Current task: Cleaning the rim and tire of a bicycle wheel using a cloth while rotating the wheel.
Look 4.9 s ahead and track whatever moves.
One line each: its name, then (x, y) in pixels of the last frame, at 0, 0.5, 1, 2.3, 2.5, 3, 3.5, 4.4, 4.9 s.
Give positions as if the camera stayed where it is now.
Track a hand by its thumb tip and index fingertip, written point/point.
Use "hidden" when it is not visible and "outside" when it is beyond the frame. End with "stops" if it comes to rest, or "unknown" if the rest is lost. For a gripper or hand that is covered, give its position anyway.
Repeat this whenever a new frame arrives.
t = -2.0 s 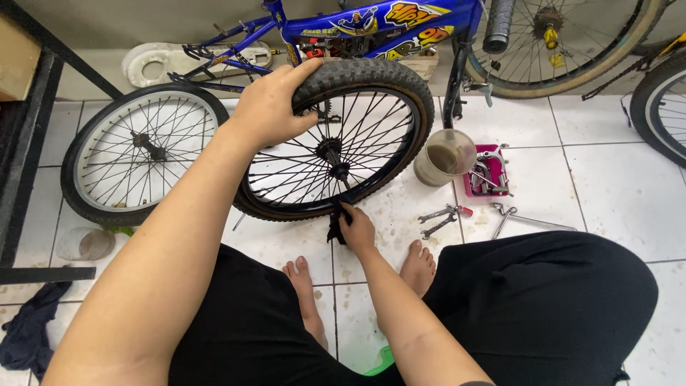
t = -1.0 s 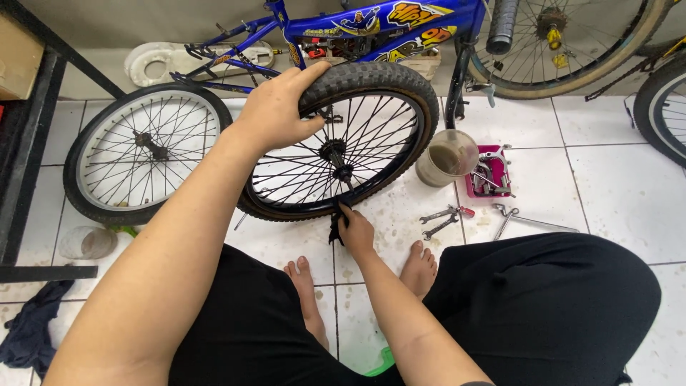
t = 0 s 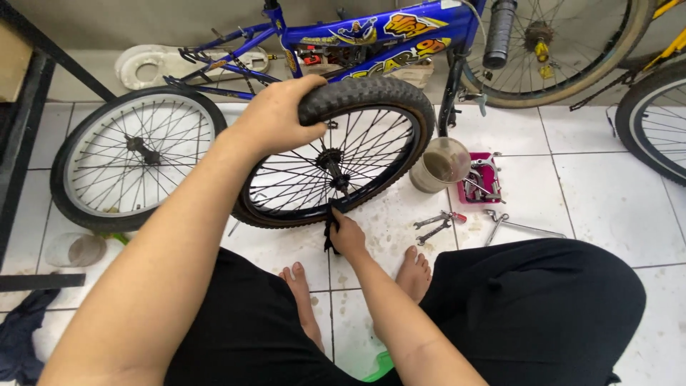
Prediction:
black-rimmed bicycle wheel with knobby tire: (333, 157) (330, 157) (319, 145) (315, 143) (308, 146) (319, 147) (321, 146) (339, 149) (327, 147)
black cleaning cloth: (331, 228) (331, 229) (330, 226) (383, 169) (378, 128) (333, 99) (337, 104) (381, 121) (356, 101)
left hand: (320, 130)/(326, 84) (331, 138)/(334, 87) (309, 123)/(305, 85) (297, 94)/(277, 69) (292, 101)/(271, 63) (306, 114)/(292, 69) (316, 86)/(311, 67) (331, 124)/(321, 79) (304, 128)/(293, 99)
right hand: (334, 226)/(333, 211) (333, 227)/(333, 209) (334, 229)/(333, 213) (389, 165)/(384, 157) (380, 136)/(380, 120) (302, 124)/(318, 90) (309, 132)/(322, 102) (390, 105)/(397, 96) (321, 131)/(343, 96)

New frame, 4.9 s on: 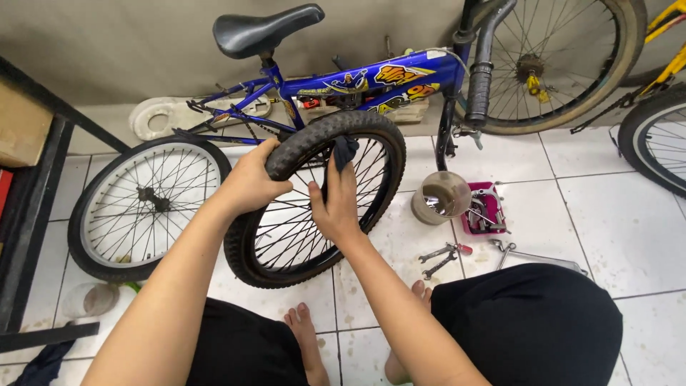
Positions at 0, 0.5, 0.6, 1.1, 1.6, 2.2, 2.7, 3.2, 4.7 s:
black-rimmed bicycle wheel with knobby tire: (317, 199) (313, 198) (313, 197) (315, 191) (318, 196) (317, 196) (313, 197) (312, 198) (306, 158)
black cleaning cloth: (344, 153) (370, 164) (383, 159) (355, 135) (364, 162) (367, 176) (368, 183) (370, 218) (346, 235)
left hand: (294, 185)/(284, 157) (273, 184)/(273, 149) (259, 182)/(257, 147) (285, 157)/(266, 147) (289, 161)/(272, 147) (284, 158)/(268, 145) (285, 159)/(268, 147) (279, 159)/(262, 148) (297, 127)/(281, 97)
right hand: (311, 184)/(332, 149) (368, 171)/(395, 148) (381, 168)/(410, 146) (324, 174)/(339, 148) (355, 168)/(374, 145) (363, 174)/(384, 152) (376, 188)/(389, 165) (365, 230)/(376, 209) (347, 228)/(347, 218)

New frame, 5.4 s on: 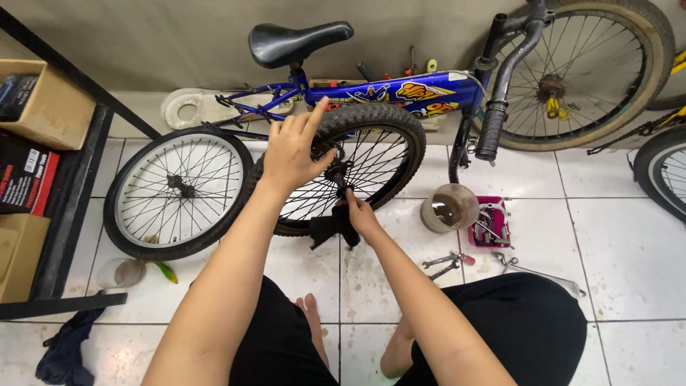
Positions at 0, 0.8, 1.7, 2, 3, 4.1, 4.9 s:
black-rimmed bicycle wheel with knobby tire: (334, 172) (336, 178) (334, 164) (337, 158) (341, 157) stops
black cleaning cloth: (333, 227) (341, 226) (338, 220) (339, 214) (353, 219) stops
left hand: (331, 150)/(326, 98) (315, 157)/(294, 110) (275, 166)/(232, 153) (271, 187)/(252, 173) (277, 178)/(264, 153) stops
right hand: (343, 187)/(342, 201) (345, 197)/(346, 218) (344, 190)/(343, 210) (347, 185)/(347, 206) (338, 239)/(350, 218) (351, 233)/(354, 216) (347, 233)/(352, 216)

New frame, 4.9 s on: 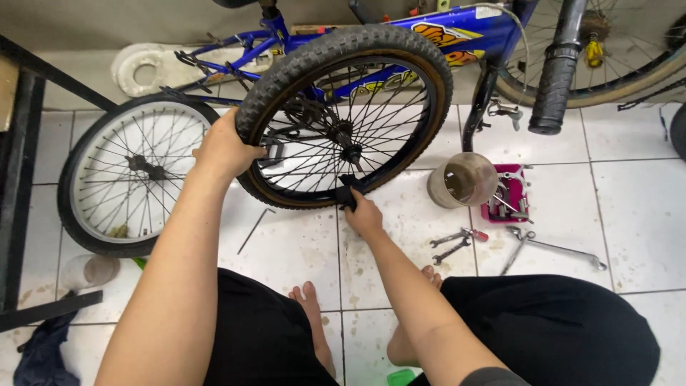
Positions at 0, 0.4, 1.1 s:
black cleaning cloth: (347, 193) (357, 201) (383, 198)
right hand: (348, 210)/(352, 191) (354, 219)/(355, 198) (388, 204)/(382, 194)

